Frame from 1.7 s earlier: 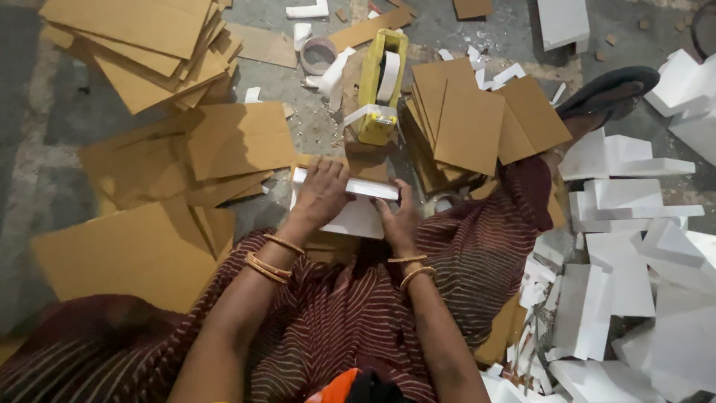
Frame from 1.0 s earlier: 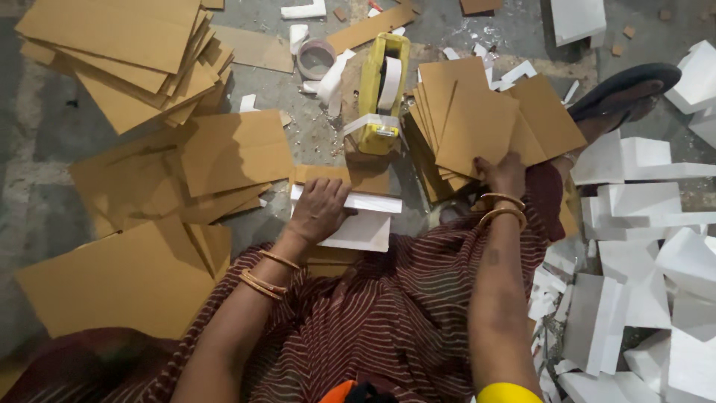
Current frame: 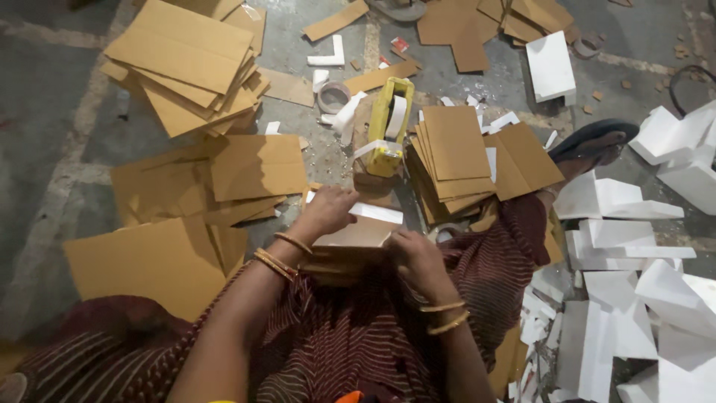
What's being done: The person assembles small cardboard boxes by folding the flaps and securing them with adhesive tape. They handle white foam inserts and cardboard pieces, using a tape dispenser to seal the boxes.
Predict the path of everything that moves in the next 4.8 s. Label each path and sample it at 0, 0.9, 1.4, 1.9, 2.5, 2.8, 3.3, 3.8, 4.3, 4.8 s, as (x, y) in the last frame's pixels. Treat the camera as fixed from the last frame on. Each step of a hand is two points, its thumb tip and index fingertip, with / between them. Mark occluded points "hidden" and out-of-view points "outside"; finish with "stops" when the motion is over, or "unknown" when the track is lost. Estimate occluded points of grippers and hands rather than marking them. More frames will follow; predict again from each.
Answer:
white L-shaped foam insert with cardboard backing: (364, 215) (353, 225) (359, 212) (358, 214) (354, 219) (353, 215) (353, 212) (353, 212) (350, 209) (346, 200)
creased brown cardboard sheet: (352, 237) (343, 264) (344, 246) (351, 239) (346, 246) (347, 238) (348, 235) (347, 236) (345, 232) (341, 223)
left hand: (355, 221)/(351, 203) (352, 220)/(355, 198) (363, 219)/(356, 198) (347, 216)/(353, 201) (343, 228)/(354, 204) (329, 224)/(314, 189) (327, 225)/(318, 204) (325, 224)/(317, 203) (319, 215)/(318, 191) (341, 201)/(345, 182)
right hand: (400, 261)/(391, 247) (393, 274)/(380, 251) (381, 239)/(377, 223) (382, 234)/(398, 198) (376, 241)/(388, 222) (373, 233)/(391, 211) (370, 231)/(376, 221) (380, 230)/(391, 216) (375, 226)/(386, 212) (361, 216)/(371, 200)

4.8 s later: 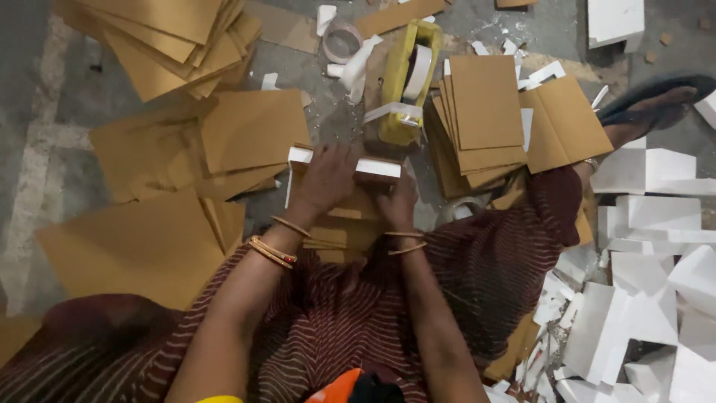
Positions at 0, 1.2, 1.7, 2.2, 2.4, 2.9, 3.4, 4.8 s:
white L-shaped foam insert with cardboard backing: (356, 168) (368, 165) (366, 165) (367, 169) (370, 180) (379, 185) (387, 182) (382, 179)
creased brown cardboard sheet: (349, 197) (358, 195) (362, 194) (359, 199) (359, 210) (367, 213) (385, 209) (384, 208)
left hand: (350, 170)/(356, 148) (363, 168)/(366, 159) (361, 169)/(365, 158) (362, 171)/(370, 160) (363, 181)/(377, 169) (369, 193)/(384, 173) (345, 180)/(357, 157) (350, 179)/(363, 161)
right hand: (373, 185)/(384, 167) (394, 188)/(396, 191) (420, 167)/(420, 157) (399, 160)/(395, 161) (405, 179)/(408, 183) (401, 200)/(412, 183) (447, 200)/(443, 171) (414, 132)/(412, 138)

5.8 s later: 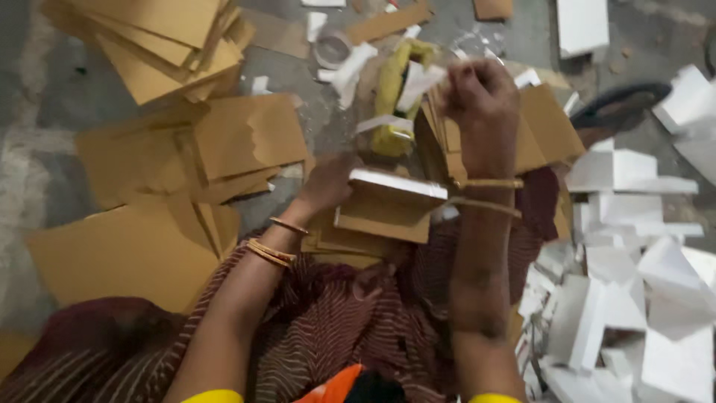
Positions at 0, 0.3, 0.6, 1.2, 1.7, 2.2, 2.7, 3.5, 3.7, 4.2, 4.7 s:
white L-shaped foam insert with cardboard backing: (394, 186) (375, 184) (395, 189) (394, 192) (393, 192) (382, 184) (382, 188) (385, 185) (388, 184) (396, 191) (390, 181)
creased brown cardboard sheet: (387, 210) (382, 214) (385, 211) (385, 218) (384, 218) (380, 211) (377, 215) (379, 212) (385, 212) (376, 231) (393, 217)
used-up white tape roll: (412, 84) (412, 84) (412, 84) (412, 84) (412, 84) (409, 72) (413, 69) (426, 60) (444, 152) (405, 230) (380, 214)
black plastic tape spool hub: hidden hidden hidden hidden (404, 89) (404, 71) (409, 67) (422, 59) (439, 146) (394, 215) (374, 206)
left hand: (346, 189)/(357, 167) (348, 190)/(357, 166) (348, 190)/(358, 165) (346, 193)/(357, 169) (347, 194)/(359, 170) (341, 184)/(355, 164) (350, 191)/(356, 168) (347, 189)/(355, 164) (351, 194)/(356, 159) (380, 200)/(385, 163) (377, 204)/(376, 186)
right hand: (456, 85)/(451, 89) (396, 180)/(395, 181) (379, 219)/(371, 210) (470, 243)/(466, 224) (518, 164)/(519, 148) (399, 87)/(426, 70) (406, 83)/(425, 67) (425, 81)/(450, 66) (446, 162)/(468, 149) (422, 224)/(448, 187) (397, 214)/(399, 193)

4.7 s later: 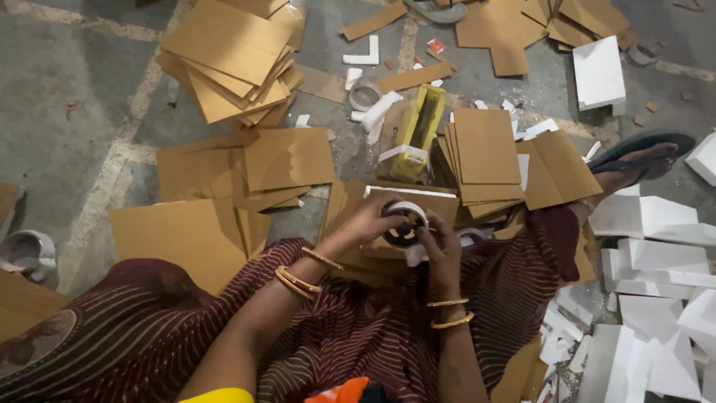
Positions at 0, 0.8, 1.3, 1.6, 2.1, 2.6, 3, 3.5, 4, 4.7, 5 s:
used-up white tape roll: (405, 222) (410, 228) (384, 227) (392, 237) (373, 213) (342, 165) (346, 146) (339, 121) stops
black plastic tape spool hub: (403, 225) (409, 232) (399, 208) (417, 220) (457, 226) (425, 231) (419, 232) (411, 232) (399, 214) (418, 230) (430, 235)
left hand: (405, 222)/(406, 207) (407, 227)/(400, 207) (383, 209)/(381, 200) (395, 217)/(395, 210) (378, 206)/(385, 193) (342, 178)/(341, 163) (334, 146)/(346, 140) (397, 223)/(399, 204) (388, 212)/(389, 196) (392, 224)/(394, 209) (383, 235)/(382, 222)
right hand: (423, 231)/(426, 214) (418, 236)/(424, 228) (405, 235)/(400, 233) (419, 226)/(421, 215) (463, 227)/(460, 224) (430, 229)/(430, 221) (418, 235)/(422, 222) (409, 243)/(414, 223) (457, 230)/(454, 222) (416, 248)/(431, 228) (430, 265)/(444, 248)

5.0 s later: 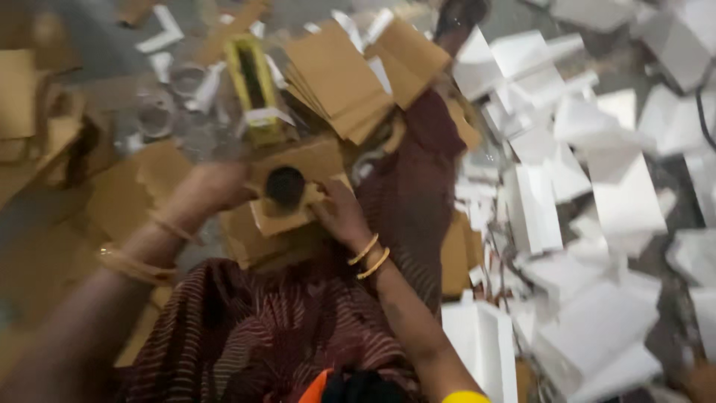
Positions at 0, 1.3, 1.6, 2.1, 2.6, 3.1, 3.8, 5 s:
full cream tape roll: (368, 168) (368, 168) (368, 168) (356, 152) (308, 121) (255, 118) (246, 142) (244, 148)
small white paper slip: hidden hidden hidden hidden (281, 118) (218, 106) (156, 148) (156, 148)
left hand: (255, 197)/(249, 184) (284, 207)/(281, 188) (287, 189)/(286, 184) (197, 210)/(196, 204) (246, 182)/(247, 159) (225, 158)/(228, 134) (246, 143)/(250, 148) (241, 148)/(252, 148)
right hand: (311, 203)/(317, 178) (522, 299)/(531, 297) (436, 204)/(440, 192) (341, 164)/(350, 166) (319, 150)/(315, 141) (280, 163)/(270, 144) (267, 180)/(253, 160) (262, 183)/(255, 174)

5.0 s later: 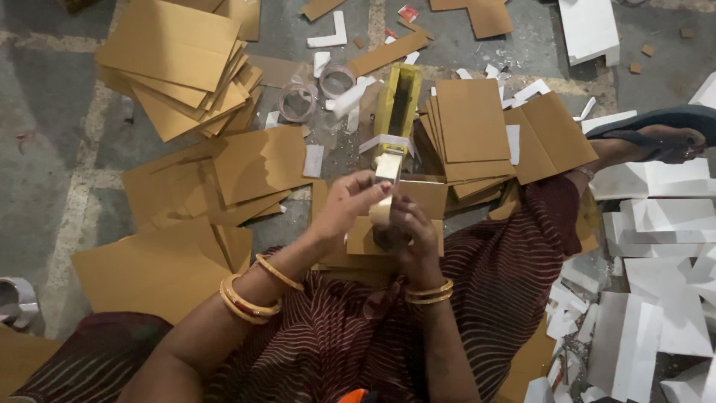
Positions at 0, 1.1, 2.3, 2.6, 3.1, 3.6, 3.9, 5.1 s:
full cream tape roll: (385, 188) (381, 196) (375, 186) (397, 211) (410, 223) (402, 225) (407, 223) (402, 216)
left hand: (383, 188)/(390, 190) (278, 144)/(269, 118) (363, 165)/(383, 180) (395, 210)/(408, 207) (411, 240)/(423, 220) (402, 213)/(410, 225) (409, 229)/(418, 225) (404, 220)/(413, 220)
right hand: (383, 222)/(382, 213) (374, 236)/(374, 221) (471, 203)/(480, 202) (419, 206)/(427, 177) (425, 219)/(405, 194) (407, 212)/(404, 205) (416, 215)/(403, 200) (408, 211)/(401, 202)

